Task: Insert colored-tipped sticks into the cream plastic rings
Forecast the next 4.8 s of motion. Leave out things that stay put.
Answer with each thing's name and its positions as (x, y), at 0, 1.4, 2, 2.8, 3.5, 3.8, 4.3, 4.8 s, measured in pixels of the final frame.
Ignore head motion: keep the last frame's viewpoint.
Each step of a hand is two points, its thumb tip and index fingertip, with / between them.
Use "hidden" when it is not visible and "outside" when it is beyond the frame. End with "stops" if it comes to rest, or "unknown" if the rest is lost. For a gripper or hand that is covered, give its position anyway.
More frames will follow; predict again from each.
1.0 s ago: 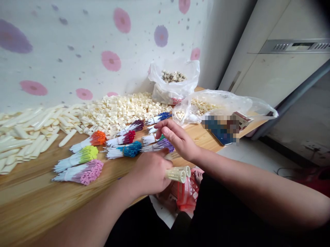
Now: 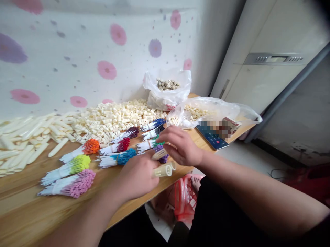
cream slotted plastic tube: (159, 154) (161, 175) (153, 179) (143, 183) (67, 142) (70, 147) (65, 142) (141, 139)
pair of cream plastic tubes: (164, 169) (185, 222) (164, 215) (147, 225) (61, 143) (57, 151) (39, 147) (141, 138)
left hand: (156, 174)/(158, 175) (160, 197)/(154, 198) (148, 200)/(147, 197) (134, 203)/(137, 200) (67, 147)/(67, 146) (71, 155)/(71, 148) (81, 147)/(82, 146) (154, 151)/(150, 150)
right hand: (163, 145)/(155, 144) (166, 169)/(166, 168) (155, 172)/(155, 170) (145, 186)/(149, 181) (90, 144)/(90, 146) (87, 147)/(91, 142) (112, 138)/(112, 141) (158, 145)/(156, 149)

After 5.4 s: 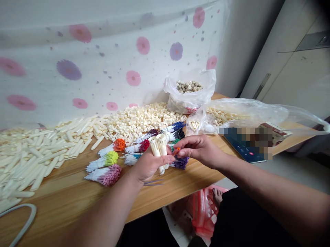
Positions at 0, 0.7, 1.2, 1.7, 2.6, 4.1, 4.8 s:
cream slotted plastic tube: (161, 146) (112, 147) (88, 148) (106, 150) (159, 155) (164, 155) (165, 153)
pair of cream plastic tubes: (157, 150) (110, 154) (87, 156) stops
orange-tipped stick: (174, 152) (174, 153) (178, 151) (181, 144) (181, 159) (168, 155) (168, 153)
right hand: (179, 154)/(176, 150) (187, 143)/(188, 144) (192, 142)/(192, 142) (196, 134)/(196, 136) (198, 171)/(191, 172) (175, 156)/(171, 158) (170, 152)/(173, 157)

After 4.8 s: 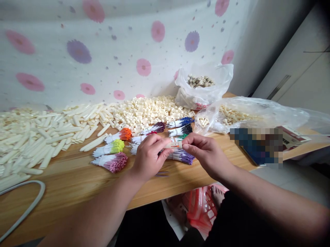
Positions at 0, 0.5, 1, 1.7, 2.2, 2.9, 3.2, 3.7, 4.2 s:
cream slotted plastic tube: (174, 145) (132, 131) (97, 136) (105, 137) (102, 138) (165, 137) (164, 140) (165, 154) (168, 155)
yellow-tipped stick: hidden hidden hidden hidden hidden (181, 139) (181, 141) (216, 170) (187, 160)
left hand: (172, 149)/(171, 142) (136, 132)/(133, 135) (106, 141)/(106, 140) (107, 146)/(105, 146) (106, 146)/(105, 146) (177, 143)/(174, 147) (179, 144)/(175, 147) (176, 153)/(175, 154) (176, 154)/(174, 156)

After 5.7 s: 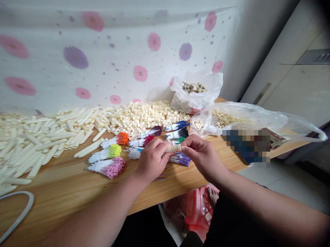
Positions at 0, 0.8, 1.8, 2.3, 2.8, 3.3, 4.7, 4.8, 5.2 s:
cream slotted plastic tube: (174, 148) (94, 147) (130, 147) (149, 147) (164, 145) (163, 149) (176, 151) (177, 151) (177, 147)
pink-tipped stick: hidden hidden hidden (166, 153) (180, 145) (180, 146) (183, 151) (184, 150) (183, 146)
left hand: (173, 151)/(171, 148) (104, 147)/(103, 150) unknown
right hand: (182, 147)/(184, 151) (126, 165)/(127, 167) (107, 160)/(111, 159) (183, 154)/(182, 157) (189, 142)/(185, 141) (187, 145)/(187, 148) (189, 151)/(187, 153) (188, 151)/(187, 153) (186, 146)/(184, 150)

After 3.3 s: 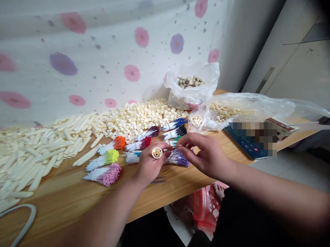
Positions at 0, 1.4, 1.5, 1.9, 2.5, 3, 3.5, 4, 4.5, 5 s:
cream slotted plastic tube: (157, 153) (170, 155) (172, 154) (171, 150) (135, 131) (139, 134) (140, 135) (129, 130) (137, 134) (138, 135)
left hand: (171, 151)/(172, 149) (170, 159)/(175, 153) (172, 160)/(174, 152) (171, 155)/(170, 148) (138, 133)/(138, 134) (138, 138)/(140, 136) (142, 138)/(140, 140) (133, 134)/(133, 134) (137, 140)/(138, 140) (138, 140)/(138, 141)
right hand: (181, 149)/(181, 151) (182, 156)/(180, 157) (182, 155)/(181, 158) (180, 149)/(178, 154) (159, 127)/(158, 127) (152, 128)/(154, 130) (154, 129)/(154, 130) (156, 127)/(156, 129) (149, 132)/(152, 130) (148, 136)/(151, 133)

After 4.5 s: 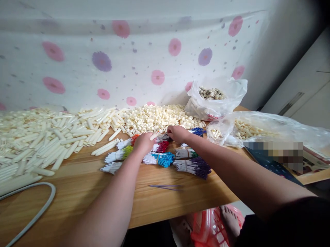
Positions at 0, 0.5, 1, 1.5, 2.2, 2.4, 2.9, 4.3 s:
cream slotted plastic tube: (155, 134) (155, 136) (156, 136) (154, 136) (167, 138) (165, 139) (167, 142) (181, 151)
dark maroon-tipped stick: hidden hidden hidden (163, 134) (187, 139) (196, 142) (196, 147) (194, 153)
left hand: (155, 140)/(155, 141) (155, 141)/(155, 141) (155, 141)/(155, 142) (152, 142)/(154, 141) (178, 144)/(178, 145) (181, 144)/(179, 143) (186, 148)/(184, 147) (197, 158)/(189, 158)
right hand: (167, 135)/(169, 133) (165, 138)/(167, 136) (163, 138)/(166, 136) (167, 134)/(167, 135) (196, 141)/(193, 143) (211, 144)/(208, 148) (213, 149)/(211, 152) (303, 177)/(297, 180)

